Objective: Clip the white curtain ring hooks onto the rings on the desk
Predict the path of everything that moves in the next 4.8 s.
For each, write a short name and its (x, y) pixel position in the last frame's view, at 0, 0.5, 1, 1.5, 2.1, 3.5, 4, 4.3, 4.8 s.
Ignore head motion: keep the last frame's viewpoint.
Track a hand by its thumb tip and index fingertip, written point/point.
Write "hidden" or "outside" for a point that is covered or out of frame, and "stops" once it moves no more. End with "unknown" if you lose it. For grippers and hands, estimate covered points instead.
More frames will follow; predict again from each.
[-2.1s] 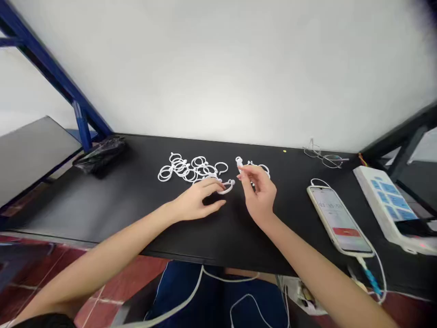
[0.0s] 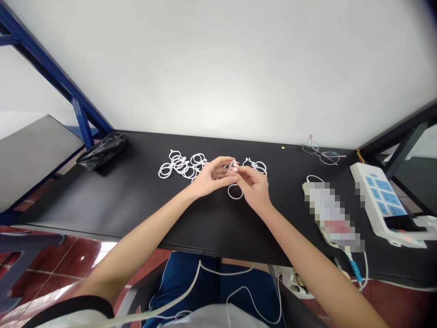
white curtain ring: (233, 168) (228, 171) (227, 173) (226, 171) (210, 170) hidden hidden hidden hidden
white curtain ring: (236, 191) (236, 191) (236, 191) (236, 191) (235, 188) (222, 168) stops
left hand: (236, 179)/(236, 162) (231, 181)/(233, 169) (231, 181)/(228, 171) (231, 177)/(228, 169) (216, 175)/(212, 165) (223, 162)/(230, 165) (221, 159)/(225, 173) stops
right hand: (231, 174)/(231, 172) (234, 172)/(238, 166) (237, 172)/(234, 175) (236, 170)/(235, 171) (239, 184)/(233, 183) (232, 176)/(230, 177) (228, 181)/(228, 185) (228, 182)/(230, 189) (227, 183)/(231, 192)

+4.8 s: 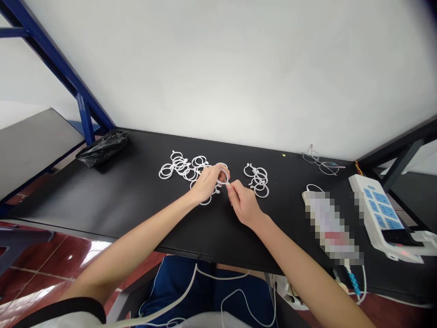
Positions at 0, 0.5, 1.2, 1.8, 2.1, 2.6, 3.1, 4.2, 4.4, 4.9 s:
white curtain ring: hidden hidden hidden (245, 170) (243, 172) (245, 173) (245, 165) (238, 173) (233, 174) (228, 170)
left hand: (222, 163)/(227, 180) (222, 166)/(227, 180) (237, 186)/(227, 183) (230, 183)/(226, 184) (230, 184)/(226, 184) (229, 183)/(226, 184) (232, 179)/(231, 171) (238, 180)/(241, 171) (238, 181)/(237, 173) (232, 173)/(235, 168)
right hand: (229, 187)/(232, 197) (228, 188)/(233, 198) (236, 179)/(237, 174) (236, 181)/(234, 178) (240, 178)/(237, 175) (243, 175)/(241, 171) (243, 172)/(247, 162) (245, 167)/(241, 168) (241, 170)/(239, 170) (237, 175)/(236, 179)

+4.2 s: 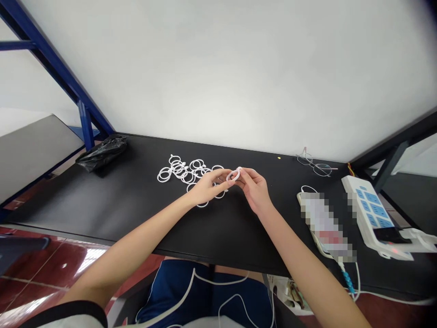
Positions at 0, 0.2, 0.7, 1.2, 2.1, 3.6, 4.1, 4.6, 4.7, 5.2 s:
white curtain ring: (234, 175) (229, 176) (224, 172) (224, 174) (223, 177) (218, 186) hidden hidden hidden hidden
white curtain ring: hidden hidden hidden hidden (250, 173) (248, 174) (249, 171) (250, 173) (245, 174) (231, 182)
left hand: (234, 182)/(237, 174) (234, 182)/(233, 175) (228, 175)/(231, 170) (227, 175)/(233, 176) (225, 178)/(228, 183) (227, 194)/(225, 180) (229, 191)/(227, 179) (231, 191)/(231, 175) (232, 191)/(233, 172) (235, 193)/(233, 179)
right hand: (241, 170)/(237, 170) (237, 172)/(234, 172) (233, 177)/(233, 181) (234, 180)/(237, 193) (232, 183)/(234, 197) (251, 172)/(247, 177) (252, 169)/(253, 167) (250, 167)/(253, 167) (243, 170)/(244, 170) (230, 180)/(229, 180)

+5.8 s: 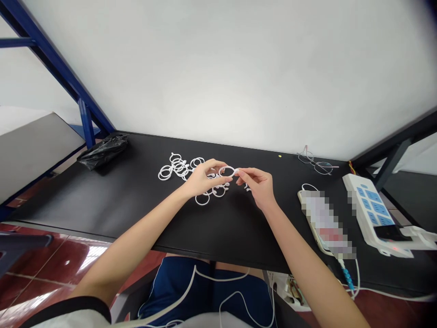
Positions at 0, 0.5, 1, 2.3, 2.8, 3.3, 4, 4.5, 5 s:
white curtain ring: (227, 172) (227, 173) (226, 174) (220, 179) hidden hidden hidden hidden hidden
white curtain ring: hidden hidden hidden (249, 179) (249, 180) (250, 171) (230, 178) (226, 172) (227, 173)
left hand: (231, 180)/(229, 170) (229, 182)/(229, 171) (230, 180)/(229, 172) (226, 185)/(226, 173) (227, 186)/(226, 173) (230, 185)/(229, 170) (234, 190)/(232, 175) (231, 178)/(230, 170) (230, 181)/(231, 171)
right hand: (239, 172)/(237, 171) (238, 173)/(237, 173) (238, 173)/(237, 174) (247, 181)/(241, 175) (247, 179)/(241, 175) (250, 167)/(254, 164) (236, 176)/(241, 172) (236, 175)/(237, 172) (239, 172)/(238, 175)

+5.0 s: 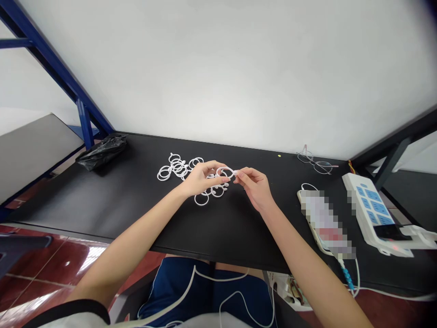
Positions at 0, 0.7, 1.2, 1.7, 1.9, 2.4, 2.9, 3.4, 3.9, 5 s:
white curtain ring: hidden hidden hidden (251, 185) (251, 185) (244, 182) (242, 183) (240, 181) (243, 175) (229, 174)
right hand: (238, 172)/(237, 175) (239, 171)/(239, 176) (243, 168)/(241, 170) (253, 162)/(251, 168) (251, 165)/(250, 171) (243, 175)/(242, 176) (247, 180)/(243, 174) (246, 179)/(245, 175) (246, 172)/(247, 170) (240, 171)/(238, 169)

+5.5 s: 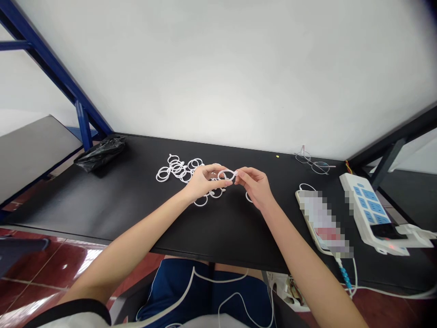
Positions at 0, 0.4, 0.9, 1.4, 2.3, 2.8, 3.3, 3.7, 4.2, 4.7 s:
white curtain ring: (227, 176) (227, 176) (227, 177) (222, 168) (219, 178) hidden hidden hidden hidden hidden
white curtain ring: (251, 196) (251, 196) (251, 196) (251, 196) (245, 184) (244, 185) (237, 179) (233, 181) (231, 175) (229, 173)
left hand: (230, 184)/(228, 175) (230, 184)/(228, 175) (231, 182)/(229, 176) (225, 175)/(223, 163) (224, 184)/(222, 172) (225, 185)/(222, 173) (229, 188)/(228, 174) (233, 190)/(232, 180) (230, 181)/(227, 179) (229, 177)/(225, 175)
right hand: (239, 172)/(237, 173) (239, 171)/(237, 176) (238, 171)/(236, 175) (241, 169)/(244, 180) (237, 182)/(240, 177) (245, 185)/(238, 180) (241, 177)/(239, 175) (235, 176)/(237, 178) (239, 169)/(237, 170) (238, 170)/(236, 170)

